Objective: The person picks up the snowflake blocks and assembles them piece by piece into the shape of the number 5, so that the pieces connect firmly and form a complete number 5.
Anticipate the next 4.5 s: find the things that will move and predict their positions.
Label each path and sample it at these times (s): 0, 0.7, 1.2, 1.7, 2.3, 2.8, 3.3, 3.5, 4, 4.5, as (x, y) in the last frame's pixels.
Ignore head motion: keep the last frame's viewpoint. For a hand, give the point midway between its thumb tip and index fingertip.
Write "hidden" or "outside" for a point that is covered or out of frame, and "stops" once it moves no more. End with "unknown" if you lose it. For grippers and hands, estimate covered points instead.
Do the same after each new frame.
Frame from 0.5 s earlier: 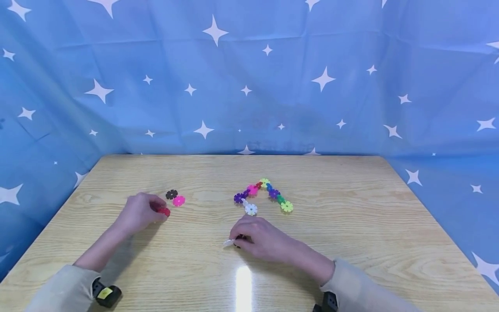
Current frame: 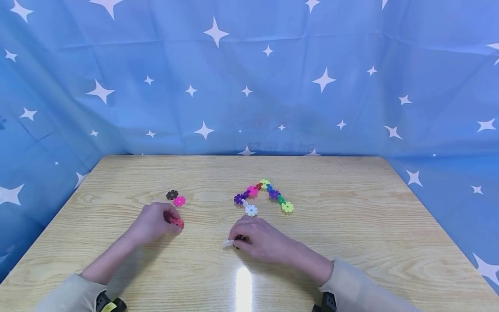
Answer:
multicolored snowflake block chain: (251, 210) (254, 208) (254, 207) (254, 208) (253, 209) (255, 204) (255, 203) (256, 202) (246, 198) (245, 199)
red snowflake block: (179, 224) (201, 236) (215, 240) (217, 238) (219, 238) (224, 231) (225, 232) (226, 233) (227, 238) (227, 238)
left hand: (186, 228) (209, 235) (222, 237) (224, 235) (225, 235) (228, 229) (229, 231) (222, 226) (186, 201) (187, 202)
right hand: (238, 244) (237, 237) (237, 238) (236, 238) (234, 239) (230, 236) (229, 239) (230, 238) (230, 241) (231, 242)

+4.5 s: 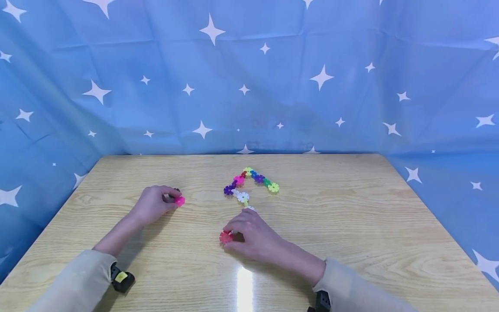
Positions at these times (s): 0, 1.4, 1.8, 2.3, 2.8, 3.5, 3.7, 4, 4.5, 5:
pink snowflake block: (179, 201) (207, 237) (212, 236) (214, 235) (216, 237) (219, 239) (219, 240) stops
left hand: (185, 201) (212, 237) (217, 237) (219, 236) (219, 238) (220, 240) (222, 240) (218, 234) (180, 194) (186, 196)

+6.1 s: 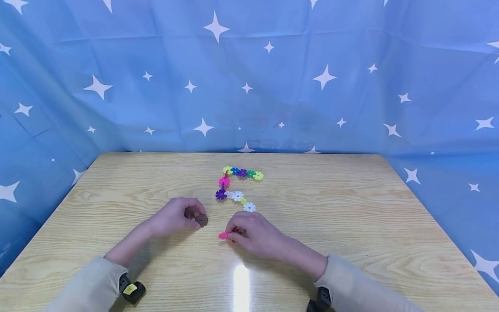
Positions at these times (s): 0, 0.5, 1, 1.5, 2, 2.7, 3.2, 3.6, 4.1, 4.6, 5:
brown snowflake block: (201, 219) (208, 228) (211, 231) (213, 232) (214, 229) (217, 232) (217, 235) (217, 237) stops
left hand: (208, 222) (215, 229) (217, 230) (218, 229) (219, 226) (222, 229) (222, 233) (215, 222) (227, 177) (236, 165) (240, 166)
right hand: (232, 237) (232, 235) (232, 232) (232, 234) (232, 233) (235, 234) (234, 237) (246, 233) (244, 242) stops

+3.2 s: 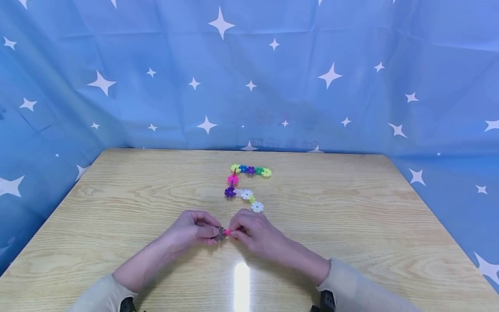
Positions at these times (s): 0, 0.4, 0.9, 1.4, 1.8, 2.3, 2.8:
left hand: (224, 231) (217, 220) (230, 175) (239, 163) (243, 165) (237, 170) (234, 169)
right hand: (237, 236) (248, 232) (247, 240) (243, 242) (244, 242) (247, 241) (247, 238)

